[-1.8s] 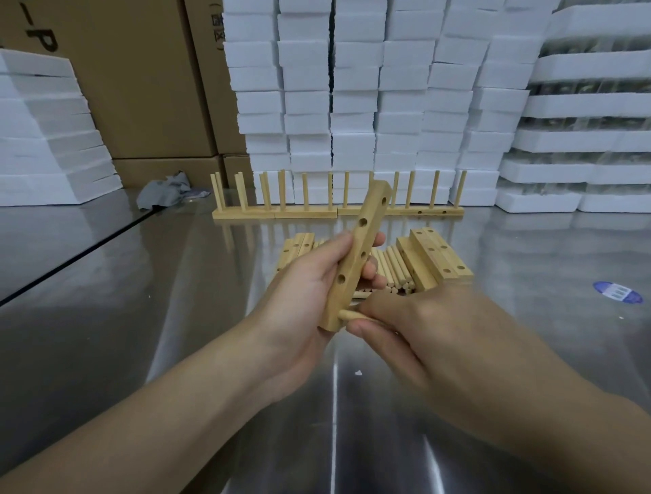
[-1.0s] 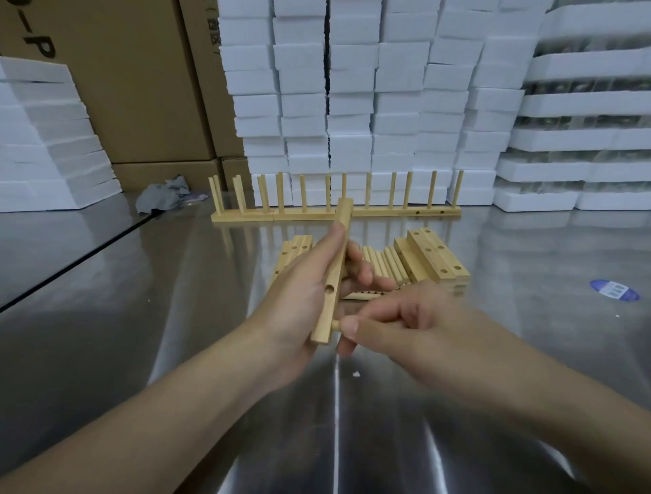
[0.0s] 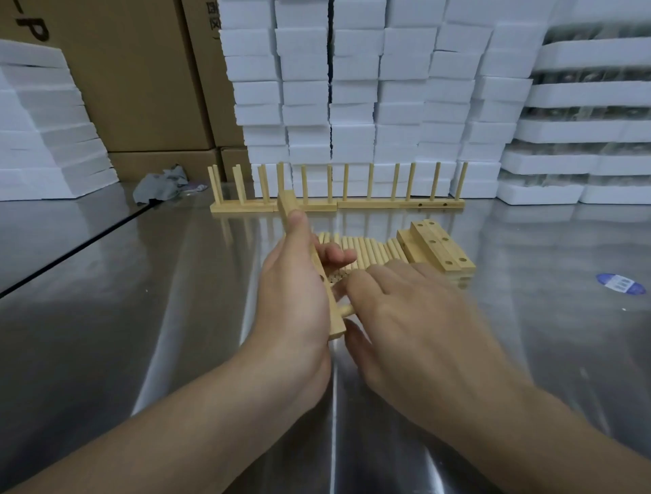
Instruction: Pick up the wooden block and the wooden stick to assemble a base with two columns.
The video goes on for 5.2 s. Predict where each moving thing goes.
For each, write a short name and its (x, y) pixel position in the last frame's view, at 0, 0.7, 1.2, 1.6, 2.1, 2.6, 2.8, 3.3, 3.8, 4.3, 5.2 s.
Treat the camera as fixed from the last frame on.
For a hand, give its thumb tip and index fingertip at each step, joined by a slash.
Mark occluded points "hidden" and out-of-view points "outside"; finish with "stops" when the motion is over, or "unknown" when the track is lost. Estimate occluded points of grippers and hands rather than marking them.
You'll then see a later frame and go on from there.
wooden block with holes: (318, 269) (394, 237) (327, 267) (321, 239) (354, 226) (363, 266) (364, 297) (358, 333) (355, 334) (346, 332) (352, 334)
wooden stick: (348, 310) (356, 306) (362, 303) (370, 342) (381, 315) (436, 271) (433, 277) (416, 289) (412, 293) (382, 264) (371, 261)
wooden stick: hidden hidden hidden (351, 286) (351, 286) (351, 286) (351, 286) (351, 286) (346, 295) (329, 193) (321, 198)
left hand: (296, 205)/(332, 242) (402, 228)/(414, 279) (309, 206)/(354, 240) (324, 225)/(362, 269) (365, 196)/(370, 239) (358, 257)/(339, 241) (353, 309)/(343, 285) (347, 272)/(357, 278) (350, 293)/(348, 296) (329, 208)/(337, 204) (321, 213)/(332, 211)
right hand: (352, 333)/(352, 316) (370, 362)/(368, 365) (360, 297)/(372, 303) (370, 340)/(383, 357) (385, 315)/(399, 330) (441, 275)/(434, 260) (434, 283)/(419, 246) (431, 278)/(408, 264) (402, 257)/(413, 280) (389, 278)/(389, 244) (337, 347)/(381, 337)

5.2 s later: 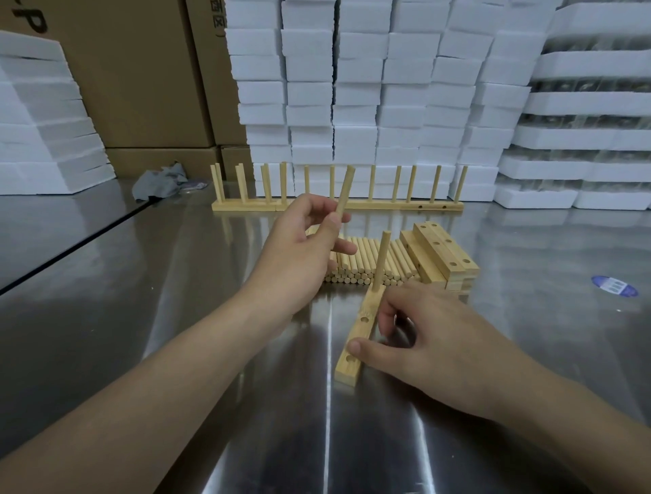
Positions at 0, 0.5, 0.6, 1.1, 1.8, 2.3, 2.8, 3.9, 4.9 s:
wooden block with holes: (362, 332) (370, 357) (368, 360) (369, 361) (370, 358) (397, 325) (405, 322) stops
wooden stick: (381, 261) (368, 273) (364, 277) (365, 278) (366, 276) (361, 289) (365, 300) (363, 294) (359, 292)
wooden stick: (342, 200) (335, 212) (339, 219) (351, 231) (351, 231) (319, 212) (404, 238) (415, 281) (409, 286)
left hand: (331, 214)/(342, 212) (363, 216)/(367, 240) (374, 228)/(372, 248) (372, 236)/(382, 270) (371, 235)/(383, 271) (314, 211)/(329, 225) (384, 239)/(396, 250) (396, 342)/(382, 309) (391, 338)/(380, 320)
right hand: (349, 344)/(390, 335) (366, 376)/(356, 330) (367, 382)/(353, 337) (363, 380)/(357, 339) (360, 379)/(357, 334) (426, 329)/(426, 313) (427, 233)/(422, 219) (411, 298)/(408, 292) (404, 307)/(418, 310)

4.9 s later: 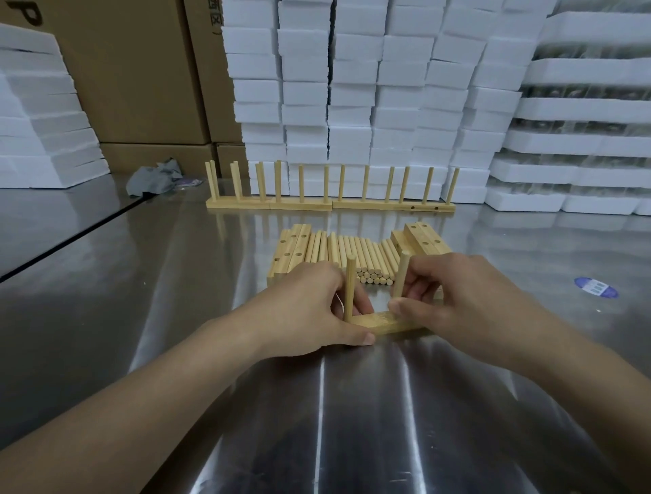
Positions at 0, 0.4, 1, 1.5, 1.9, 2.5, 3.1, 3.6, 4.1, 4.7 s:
wooden stick: (349, 289) (348, 289) (346, 290) (348, 288) (346, 288) (335, 294) stops
wooden stick: (399, 285) (399, 287) (397, 287) (398, 286) (396, 286) (386, 292) stops
right hand: (391, 304)/(405, 307) (390, 265)/(395, 261) (384, 285)/(393, 274) (381, 283)/(404, 286) (376, 296)/(404, 294) unknown

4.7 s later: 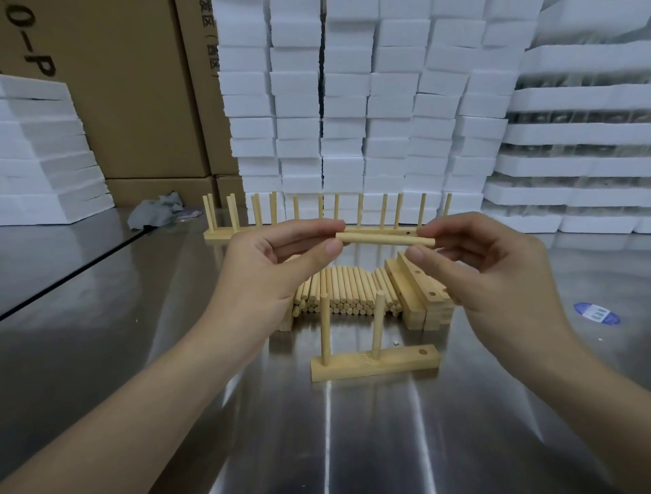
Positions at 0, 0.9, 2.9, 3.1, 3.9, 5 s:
wooden block with holes: (375, 363) (375, 363) (316, 344) (315, 345) (365, 361) (315, 295)
wooden stick: (325, 329) (325, 329) (292, 299) (293, 301) (315, 318) (345, 226)
wooden stick: (377, 324) (377, 324) (333, 305) (338, 305) (366, 320) (359, 262)
wooden stick: (384, 239) (371, 255) hidden (392, 295) (413, 314) (377, 314)
left hand: (334, 250)/(335, 225) (336, 252)/(340, 225) (448, 382)/(467, 348) (447, 387)/(453, 396) (383, 340)/(369, 281) (305, 245)/(328, 267)
right hand: (412, 254)/(422, 239) (398, 269)/(385, 270) (411, 355)/(406, 331) (415, 349)/(407, 350) (404, 313)/(410, 311) (378, 295)/(382, 312)

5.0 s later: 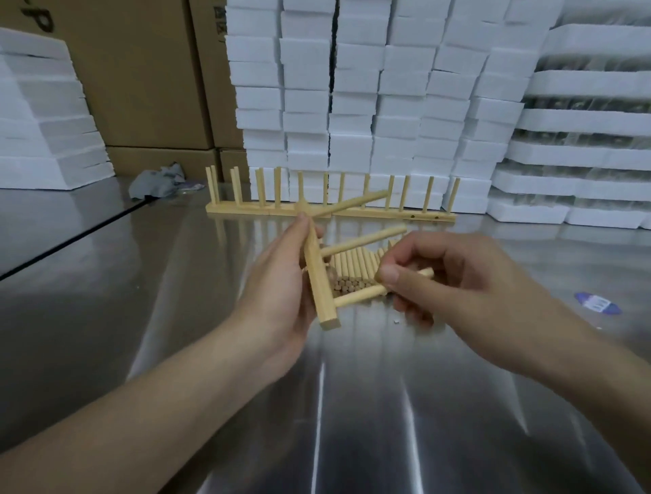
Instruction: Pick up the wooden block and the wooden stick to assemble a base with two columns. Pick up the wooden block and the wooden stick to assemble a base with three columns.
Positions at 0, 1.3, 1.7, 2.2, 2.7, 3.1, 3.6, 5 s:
wooden block with holes: (317, 270) (292, 259) (291, 260) (296, 258) (359, 256) (354, 251) (364, 198) (361, 212)
wooden stick: (351, 203) (336, 195) (332, 198) (339, 198) (341, 180) (336, 185) (341, 172) (338, 189)
wooden stick: (363, 240) (342, 248) (340, 252) (344, 256) (385, 211) (380, 210) (370, 172) (363, 192)
wooden stick: (380, 289) (348, 308) (347, 312) (350, 316) (428, 241) (426, 232) (399, 171) (389, 194)
left hand: (310, 218)/(332, 241) (279, 204)/(306, 224) (279, 208)/(302, 229) (283, 209)/(307, 228) (343, 234)/(332, 228) (337, 239)/(324, 217) (217, 212)/(233, 218) (220, 213)/(239, 225)
right hand: (384, 269)/(386, 287) (354, 312)/(351, 307) (350, 306)/(348, 307) (362, 315)/(355, 319) (437, 230)/(424, 229) (410, 247)/(404, 246) (393, 183)/(393, 188) (390, 209)/(394, 207)

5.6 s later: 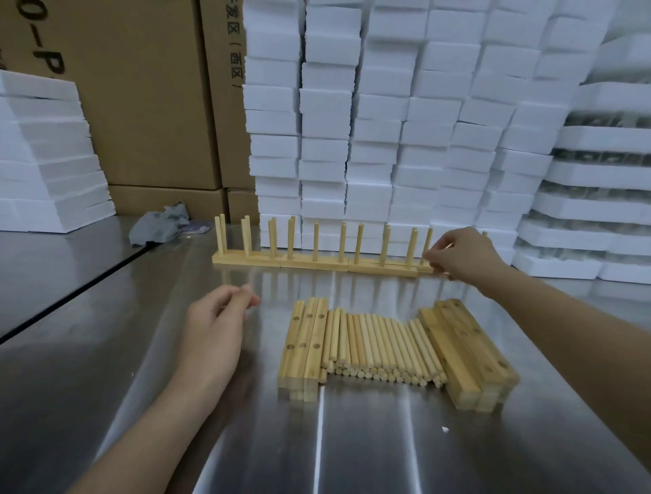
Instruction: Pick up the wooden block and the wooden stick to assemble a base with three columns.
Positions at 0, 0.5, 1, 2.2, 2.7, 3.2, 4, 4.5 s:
wooden block with holes: (485, 339) (485, 339) (484, 339) (390, 444) (389, 439) stops
left hand: (242, 284)/(259, 299) (303, 314)/(311, 312) (292, 306)/(308, 310) (285, 302)/(302, 313) (292, 304)/(306, 311) (346, 345)/(343, 322) (370, 362)/(373, 349) (352, 331)/(357, 318)
right hand: (426, 254)/(433, 259) (480, 314)/(469, 317) (477, 330)/(481, 332) (409, 425)/(406, 441) (435, 379)/(432, 343) (424, 376)/(424, 346) outside/(230, 464) (376, 417)/(368, 394)

